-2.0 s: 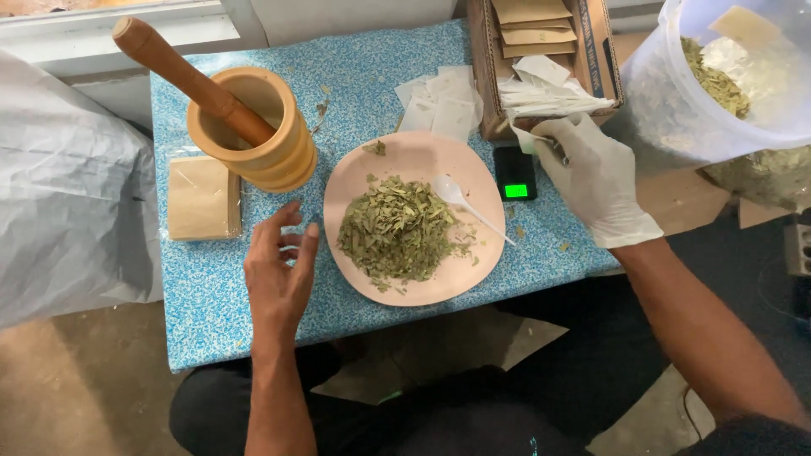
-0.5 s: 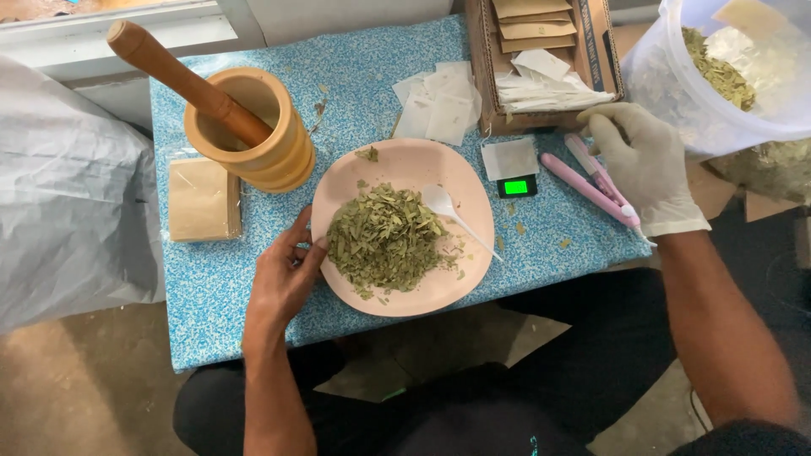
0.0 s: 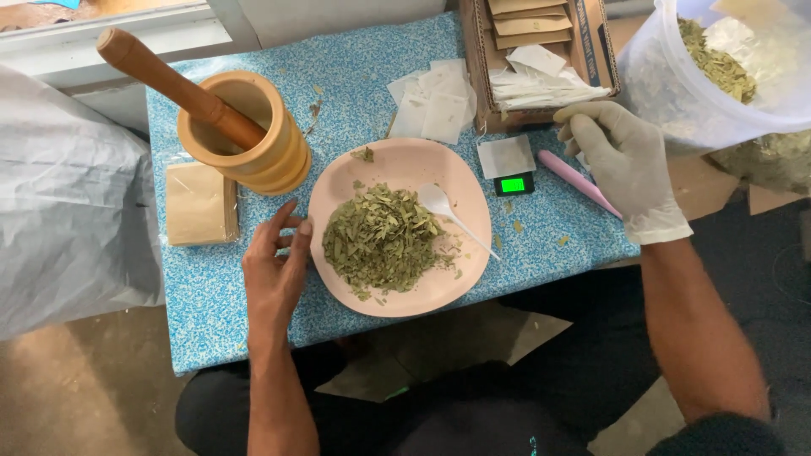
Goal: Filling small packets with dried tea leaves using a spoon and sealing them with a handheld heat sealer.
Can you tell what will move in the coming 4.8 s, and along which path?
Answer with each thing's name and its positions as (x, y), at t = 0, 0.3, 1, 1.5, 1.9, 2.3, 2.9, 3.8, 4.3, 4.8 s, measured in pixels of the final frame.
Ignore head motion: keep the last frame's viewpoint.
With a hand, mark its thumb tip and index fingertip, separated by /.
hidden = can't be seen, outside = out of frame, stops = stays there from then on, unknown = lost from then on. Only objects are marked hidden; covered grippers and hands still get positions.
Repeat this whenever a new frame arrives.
white tea bag: (506, 156) (506, 156) (494, 159) (488, 146) (459, 188) (419, 216) (390, 240) (382, 239) (383, 237) (377, 219)
pink handheld heat sealer: (584, 185) (584, 185) (584, 185) (584, 185) (584, 185) (584, 185) (584, 185) (584, 185) (584, 185) (576, 171)
left hand: (305, 225)/(295, 200) (290, 224)/(289, 204) (298, 220)/(289, 227) (301, 220)/(303, 212) (371, 248)/(376, 236) (388, 256)/(387, 234) (385, 256)/(376, 213) (377, 254)/(348, 202) (376, 247)/(365, 207) (372, 230)/(354, 183)
right hand: (575, 120)/(557, 122) (578, 118)/(563, 115) (496, 188)/(498, 157) (503, 150)/(504, 150) (476, 176)/(478, 163) (437, 205)/(436, 190) (403, 213)/(399, 204) (392, 228)/(386, 203) (591, 153)/(618, 119) (568, 189)/(599, 169)

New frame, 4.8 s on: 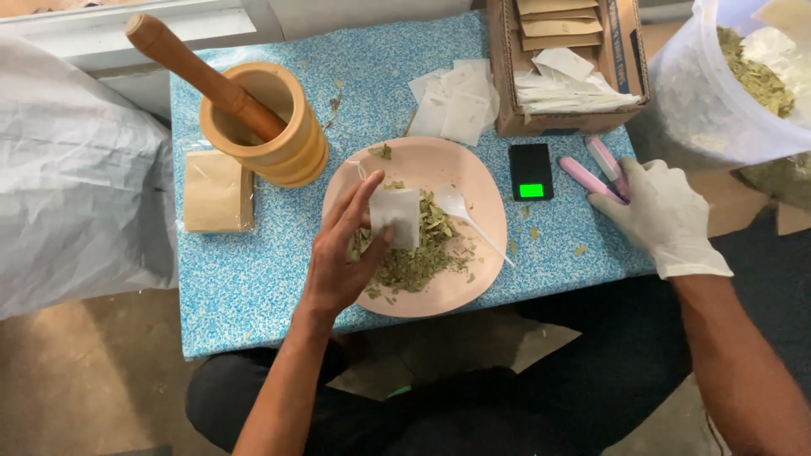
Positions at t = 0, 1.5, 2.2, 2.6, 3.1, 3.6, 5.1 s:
white tea bag: (395, 218) (413, 208) (426, 216) (424, 215) hidden hidden (397, 200)
pink handheld heat sealer: (604, 180) (446, 175) (443, 178) (441, 179) (433, 185) (421, 190) (408, 174)
left hand: (389, 229)/(374, 180) (408, 217)/(393, 168) (412, 214)/(403, 163) (413, 216)/(404, 164) (416, 220)/(403, 172) (404, 217)/(398, 182) (392, 203)/(368, 145)
right hand: (590, 198)/(623, 179) (463, 200)/(454, 170) (434, 204)/(430, 177) (434, 203)/(427, 176) (434, 208)/(422, 184) (433, 216)/(418, 183) (425, 201)/(405, 165)

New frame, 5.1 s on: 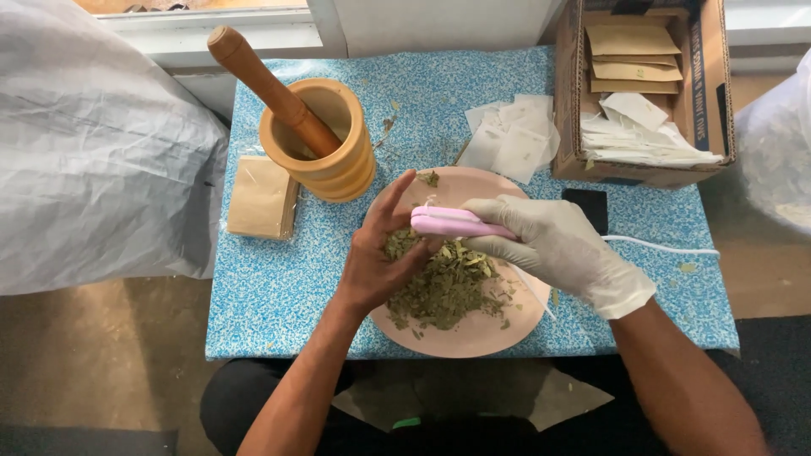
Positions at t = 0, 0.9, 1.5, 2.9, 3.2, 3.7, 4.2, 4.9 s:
left hand: (435, 240)/(419, 177) (436, 236)/(437, 231) (437, 238)/(440, 231) (435, 236)/(436, 225) (439, 240)/(437, 227) (437, 234)/(436, 223) (436, 233)/(437, 222) (435, 237)/(435, 234)

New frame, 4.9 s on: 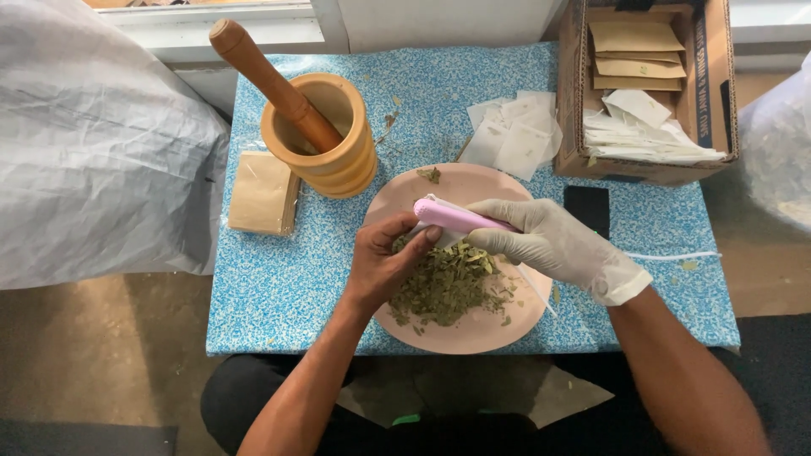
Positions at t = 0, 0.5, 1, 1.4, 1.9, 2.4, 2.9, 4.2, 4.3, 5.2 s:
right hand: (464, 241)/(455, 212) (468, 239)/(459, 213) (460, 239)/(454, 205) (463, 235)/(464, 198) (463, 234)/(460, 194) (465, 231)/(462, 195) (461, 231)/(461, 195) (464, 235)/(455, 210) stops

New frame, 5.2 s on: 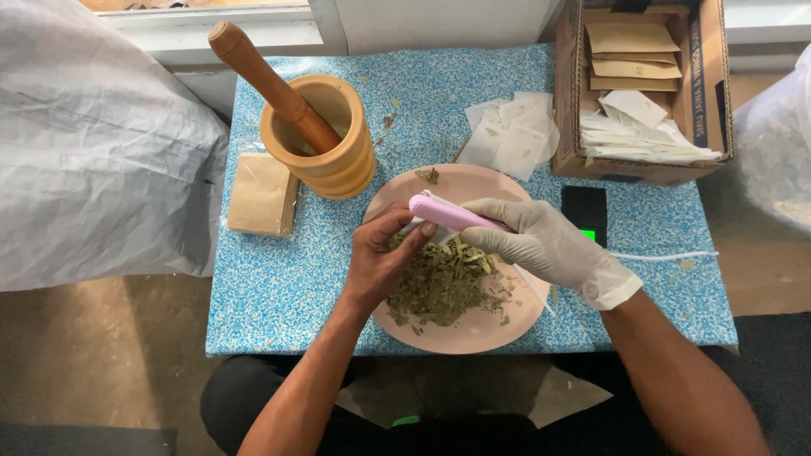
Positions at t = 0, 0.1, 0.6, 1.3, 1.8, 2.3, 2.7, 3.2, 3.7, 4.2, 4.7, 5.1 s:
white tea bag: (438, 232) (438, 232) (440, 233) (435, 234) (422, 207) (418, 205) (416, 206) (415, 207) (419, 209) (444, 242) (438, 230) (442, 233)
pink handheld heat sealer: (460, 217) (461, 216) (461, 218) (463, 222) (514, 199) (670, 210) (675, 229) (671, 231) (665, 263) stops
left hand: (434, 225)/(437, 220) (435, 225)/(438, 219) (436, 227)/(439, 221) (429, 222)/(434, 218) (414, 213)/(421, 208) (412, 216)/(417, 202) (411, 219)/(415, 200) (409, 219)/(415, 201) (412, 222)/(417, 206) (440, 257)/(449, 240) (436, 241)/(440, 229) (442, 243)/(443, 235)
right hand: (464, 237)/(455, 212) (465, 236)/(456, 211) (465, 240)/(455, 212) (455, 244)/(456, 199) (498, 225)/(509, 175) (631, 226)/(650, 190) (646, 244)/(675, 214) (643, 248)/(683, 243) (640, 233)/(673, 214) (456, 251)/(436, 166) (440, 242)/(428, 223) (452, 233)/(436, 228)

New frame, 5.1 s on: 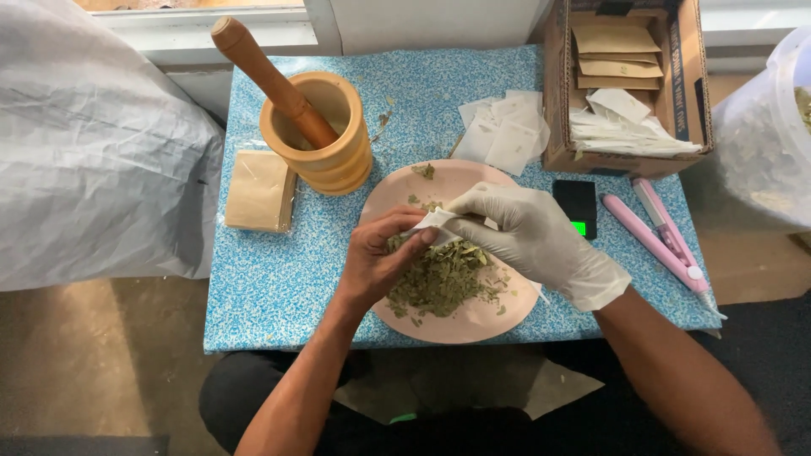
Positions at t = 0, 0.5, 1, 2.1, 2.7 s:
white tea bag: (441, 224) (492, 204) (629, 123) (624, 134) (624, 134)
left hand: (441, 234)/(442, 226) (413, 212)/(428, 208) (405, 211)/(419, 208) (391, 209)/(403, 204) (390, 209)/(398, 204)
right hand: (451, 222)/(435, 218) (508, 201)/(499, 192) (650, 120)/(648, 116) (668, 135)/(652, 130) (652, 110)/(663, 107)

